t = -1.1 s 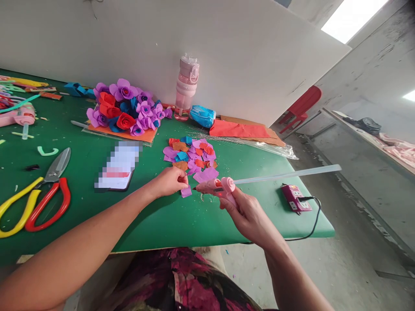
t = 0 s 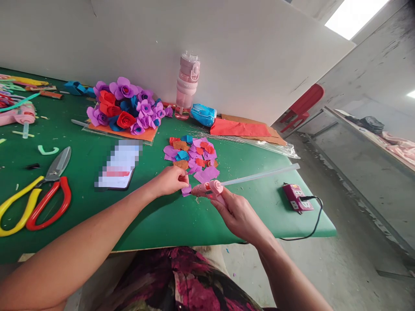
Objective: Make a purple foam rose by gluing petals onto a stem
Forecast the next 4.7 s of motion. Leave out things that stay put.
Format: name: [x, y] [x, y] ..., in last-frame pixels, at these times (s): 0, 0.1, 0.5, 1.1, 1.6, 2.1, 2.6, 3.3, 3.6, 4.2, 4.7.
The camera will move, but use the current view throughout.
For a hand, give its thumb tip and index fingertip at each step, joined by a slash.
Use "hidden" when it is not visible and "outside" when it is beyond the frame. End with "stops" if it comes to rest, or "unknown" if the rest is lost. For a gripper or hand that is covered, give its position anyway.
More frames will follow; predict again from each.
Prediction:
pink hot glue gun: [209, 188] [210, 188] [213, 188] [228, 185] [246, 173] [246, 179] stops
purple foam rosebud on a stem: [186, 190] [186, 190] [186, 190] [188, 186] [188, 185] [182, 173] [179, 174] [180, 141] [180, 142] [179, 151] [191, 151]
purple foam petal: hidden hidden hidden hidden hidden hidden hidden [201, 148] [200, 148] [237, 135] [196, 150]
left hand: [185, 185]/[186, 188] [185, 185]/[186, 188] [185, 185]/[186, 188] [193, 183]/[187, 185] [193, 181]/[185, 179] [187, 170]/[179, 168] [186, 169]/[179, 169] [183, 153]/[176, 155] [184, 155]/[180, 155] [187, 162]/[185, 163] [191, 162]/[186, 164]
right hand: [215, 201]/[210, 197] [215, 200]/[210, 197] [218, 199]/[214, 197] [233, 191]/[229, 198] [246, 180]/[247, 186] [197, 147]/[191, 158] [179, 171]/[178, 175] [203, 149]/[200, 153] [201, 148]/[198, 154] [239, 138]/[230, 137] [200, 150]/[194, 154]

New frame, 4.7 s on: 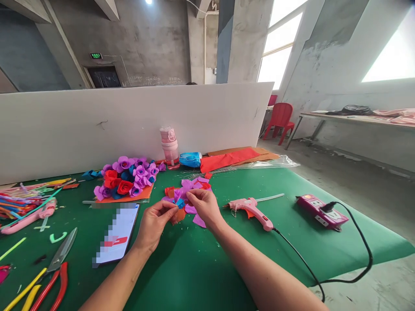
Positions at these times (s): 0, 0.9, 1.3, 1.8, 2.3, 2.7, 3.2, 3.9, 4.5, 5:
left hand: [180, 207]/[177, 211] [183, 212]/[180, 214] [184, 212]/[181, 214] [184, 212]/[180, 214] [183, 211]/[179, 214] [183, 211]/[179, 215] [183, 211]/[179, 215] [183, 212]/[178, 215] [182, 210]/[179, 213] [172, 203]/[175, 202]
right hand: [186, 193]/[183, 198] [184, 195]/[181, 202] [182, 197]/[180, 203] [181, 197]/[179, 204] [179, 197]/[178, 203] [179, 197]/[176, 203] [179, 201]/[175, 202] [178, 201]/[180, 202] [173, 209]/[176, 203] [174, 206]/[178, 201]

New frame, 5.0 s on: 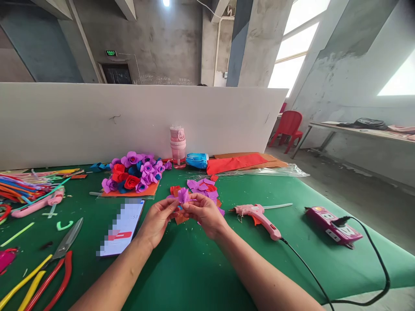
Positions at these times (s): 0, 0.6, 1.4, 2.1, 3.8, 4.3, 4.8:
purple foam rosebud on a stem: [183, 197] [182, 198] [180, 197] [177, 196] [177, 192] [173, 150] [195, 151]
left hand: [181, 201]/[182, 201] [182, 204]/[182, 205] [181, 202]/[181, 201] [182, 201]/[179, 200] [179, 201]/[181, 200] [180, 160]/[181, 161] [196, 158]/[196, 157]
right hand: [183, 205]/[186, 200] [182, 207]/[187, 203] [180, 207]/[186, 203] [180, 213]/[173, 204] [181, 204]/[180, 195] [186, 199]/[181, 208] [190, 192]/[182, 203]

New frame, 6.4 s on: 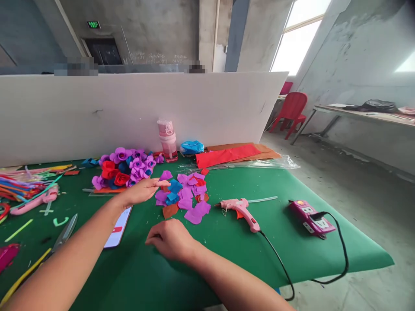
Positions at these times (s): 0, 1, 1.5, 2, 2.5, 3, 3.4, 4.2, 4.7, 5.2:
purple foam rosebud on a stem: [166, 176] [161, 178] [151, 183] [154, 194] [138, 193] [139, 196] [148, 194] [158, 200] [152, 200] [153, 198]
left hand: [163, 191]/[171, 187] [155, 190]/[161, 194] [150, 197]/[155, 197] [154, 205]/[160, 206] [143, 204]/[148, 204] [144, 205]/[149, 204] [144, 206]/[151, 202] [158, 213]/[163, 210] [155, 212]/[156, 211] [152, 210]/[154, 210]
right hand: [148, 244]/[147, 248] [212, 192]/[207, 192] [197, 183]/[194, 182] [193, 179]/[194, 180] [194, 182]/[199, 183] [164, 194]/[162, 195] [153, 198]/[151, 200] [152, 211]/[150, 212] [179, 197]/[177, 194] [189, 206]/[189, 206]

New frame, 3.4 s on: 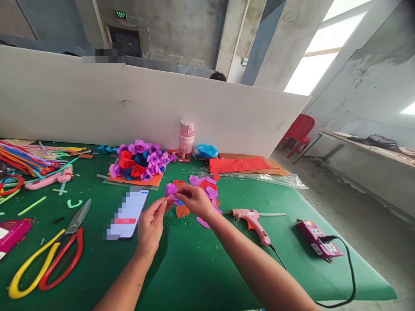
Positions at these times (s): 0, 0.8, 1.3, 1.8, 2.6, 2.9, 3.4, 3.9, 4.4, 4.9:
purple foam rosebud on a stem: [171, 190] [183, 197] [175, 196] [177, 194] [176, 194] [176, 194] [176, 195] stops
purple foam petal: hidden hidden hidden [198, 201] [196, 201] [196, 200] [198, 201] [186, 215] stops
left hand: [167, 201]/[170, 197] [182, 210]/[184, 208] [178, 209]/[177, 208] [175, 206]/[175, 207] [175, 207]/[176, 209] [176, 207]/[177, 209] [178, 206]/[177, 209] [188, 215]/[187, 215] stops
right hand: [174, 195]/[172, 196] [178, 207]/[175, 208] [202, 197]/[198, 194] [203, 208]/[202, 208] [204, 206]/[201, 207] [202, 207]/[200, 208] [200, 206]/[199, 209] [188, 214]/[188, 217] stops

